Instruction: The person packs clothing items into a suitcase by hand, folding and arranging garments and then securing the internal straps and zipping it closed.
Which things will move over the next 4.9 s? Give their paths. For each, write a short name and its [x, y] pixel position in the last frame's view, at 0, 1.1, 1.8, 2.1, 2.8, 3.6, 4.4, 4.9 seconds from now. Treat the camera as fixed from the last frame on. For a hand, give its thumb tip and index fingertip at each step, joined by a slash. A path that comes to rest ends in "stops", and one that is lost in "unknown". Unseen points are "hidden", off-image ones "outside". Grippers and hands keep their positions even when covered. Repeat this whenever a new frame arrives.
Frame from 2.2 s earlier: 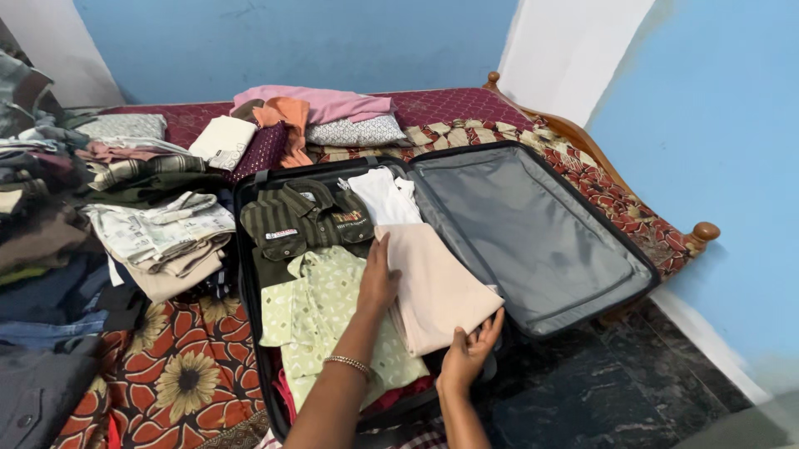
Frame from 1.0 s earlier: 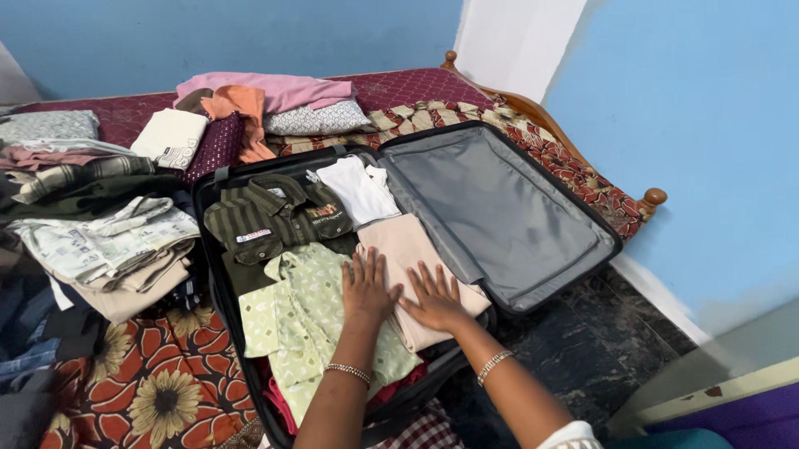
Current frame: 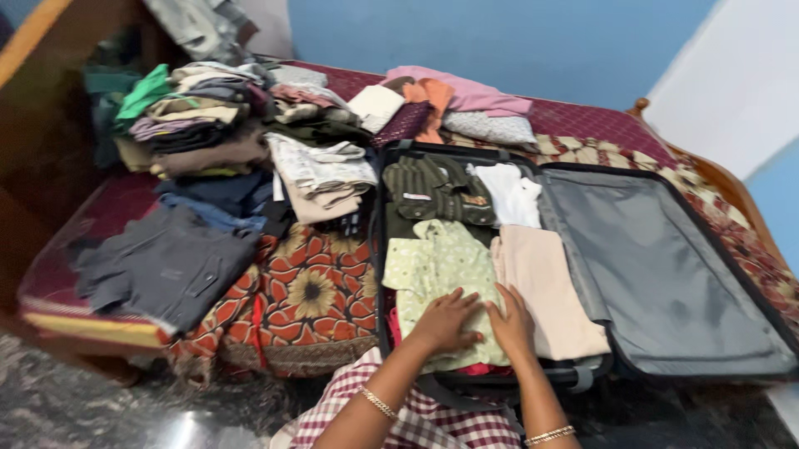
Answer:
folded dark gray shirt: [169, 266] [169, 266] [180, 260] [207, 280] [274, 298] [420, 304] [508, 208] [520, 208]
left hand: [479, 338]/[479, 301] [234, 309]/[208, 279] [210, 295]/[198, 273] [237, 323]/[223, 300] [224, 331]/[252, 315] [361, 301]/[366, 298] [497, 220]/[477, 193] [486, 226]/[482, 202]
right hand: [488, 305]/[499, 285] [234, 303]/[236, 284] [253, 292]/[253, 288] [237, 295]/[237, 298] [300, 295]/[300, 289] [532, 278]/[483, 266] [521, 230]/[522, 220] [479, 203]/[478, 185]

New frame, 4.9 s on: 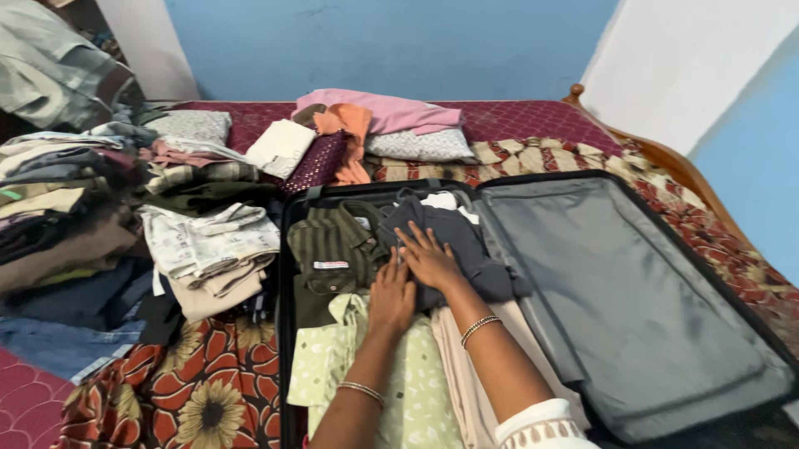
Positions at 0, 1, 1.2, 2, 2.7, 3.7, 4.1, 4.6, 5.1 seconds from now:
gray buckle strap: [313, 193] [313, 193] [313, 193] [348, 176] [381, 240] [390, 292] [380, 235] stops
left hand: [411, 284]/[403, 255] [385, 272]/[382, 249] [375, 243]/[375, 237] [356, 180]/[338, 157] [400, 237]/[371, 242] [392, 296]/[384, 298] [402, 321]/[398, 308] outside outside
right hand: [403, 253]/[399, 229] [364, 254]/[371, 227] [367, 258]/[373, 229] [366, 252]/[374, 229] [365, 258]/[371, 228] [385, 352]/[392, 311] [397, 418]/[402, 377] [396, 436]/[395, 392] outside/[454, 417]

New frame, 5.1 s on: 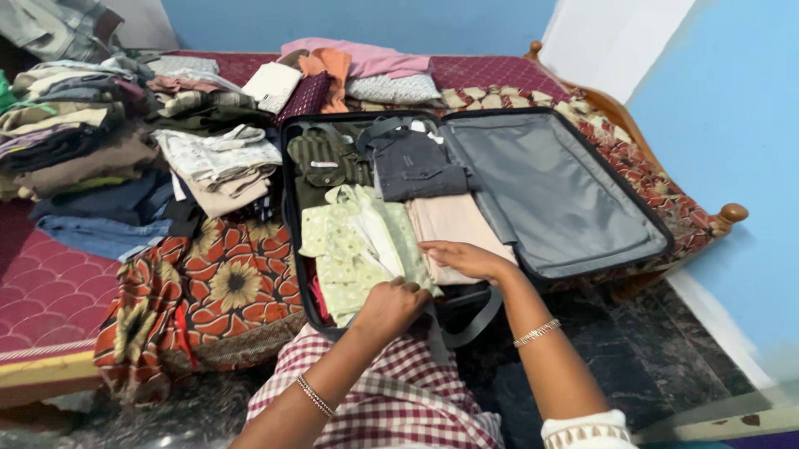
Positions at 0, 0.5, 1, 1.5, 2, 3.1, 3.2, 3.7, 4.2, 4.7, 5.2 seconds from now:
gray buckle strap: [365, 138] [365, 138] [365, 138] [365, 138] [365, 138] [365, 138] [365, 138] [366, 132] [372, 161] stops
gray buckle strap: [437, 334] [437, 334] [430, 290] [450, 301] [407, 177] [387, 149] [383, 150] [386, 155] [381, 158] [376, 163] [374, 169]
left hand: [420, 304]/[417, 298] [397, 241]/[390, 244] [403, 352]/[427, 327] [430, 333]/[429, 318] [402, 209]/[406, 214] [332, 207]/[337, 198] [342, 195]/[343, 186] [371, 138]/[359, 148] [367, 177]/[367, 186] [366, 180]/[369, 186] [371, 180]/[375, 189]
right hand: [431, 254]/[420, 247] [434, 253]/[420, 250] [429, 267]/[418, 260] [439, 258]/[428, 256] [461, 225]/[449, 230] [387, 172]/[389, 177] [386, 177]/[388, 182] [390, 186]/[393, 185] [387, 182]/[390, 183] [384, 183]/[386, 186] [381, 187]/[384, 190]

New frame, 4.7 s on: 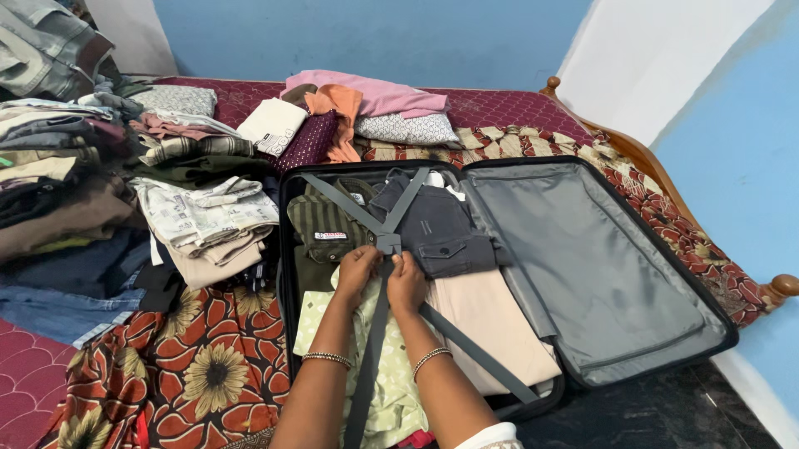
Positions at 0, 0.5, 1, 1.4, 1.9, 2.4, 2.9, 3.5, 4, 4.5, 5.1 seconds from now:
black suitcase with gray lining: [493, 281] [493, 281] [493, 281] [493, 281] [493, 281] [499, 295] [503, 261] [510, 244] [497, 240] [494, 260] [502, 265]
gray buckle strap: [386, 234] [385, 236] [388, 237] [388, 249] [448, 160] stops
gray buckle strap: [393, 252] [390, 254] [391, 253] [389, 260] [419, 161] stops
left hand: [376, 251]/[380, 259] [383, 255]/[387, 264] [377, 243]/[378, 266] [383, 272]/[379, 270] [359, 406]/[337, 353] [364, 420]/[314, 398] [347, 349]/[295, 332] [329, 280]/[300, 270] [362, 281]/[307, 285] [330, 250]/[285, 241] [370, 277]/[329, 265]
right hand: [398, 255]/[400, 256] [394, 259]/[397, 260] [400, 257]/[402, 248] [388, 274]/[398, 254] [456, 337]/[464, 309] [523, 337]/[535, 316] [520, 305]/[529, 290] [509, 285]/[525, 275] [498, 285]/[511, 277] [467, 302]/[483, 299] [462, 287]/[468, 253]

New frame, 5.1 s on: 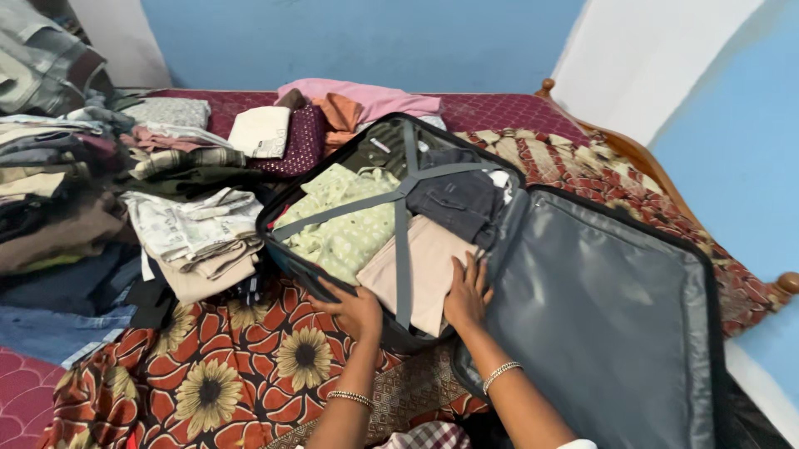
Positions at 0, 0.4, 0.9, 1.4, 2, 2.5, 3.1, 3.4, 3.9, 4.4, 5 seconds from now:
black suitcase with gray lining: [493, 268] [483, 258] [467, 258] [459, 253] [446, 254] [437, 248] [435, 245] [425, 249] [420, 255] [420, 251] [421, 248]
left hand: [355, 286]/[312, 274] [341, 265]/[302, 248] [325, 230]/[299, 215] [342, 262]/[314, 243] [321, 250]/[325, 225] [308, 218]/[317, 204] [313, 290]/[295, 282] [291, 284]/[275, 276] [269, 305]/[262, 304] [401, 300]/[408, 275] [522, 284]/[524, 268]
right hand: [452, 293]/[456, 257] [432, 276]/[437, 252] [405, 262]/[410, 238] [399, 265]/[401, 242] [516, 282]/[522, 261] [628, 337]/[636, 310] [626, 361]/[624, 330] [605, 391]/[610, 356] [619, 396]/[616, 361] [603, 366]/[599, 345] [616, 379]/[616, 353]

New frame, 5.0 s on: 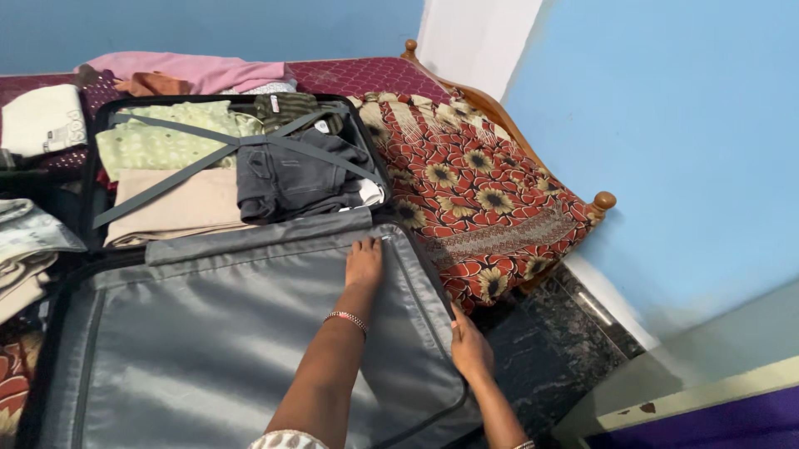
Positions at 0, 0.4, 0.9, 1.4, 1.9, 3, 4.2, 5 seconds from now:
left hand: [375, 254]/[377, 238] [380, 239]/[379, 232] [378, 238]/[375, 238] [386, 257]/[387, 250] [400, 300]/[402, 291] [441, 382]/[440, 376] [371, 437]/[368, 435] outside
right hand: [454, 323]/[454, 300] [456, 330]/[458, 303] [411, 248]/[409, 223] [411, 254]/[396, 235] [422, 303]/[407, 279] [453, 392]/[457, 383] outside outside

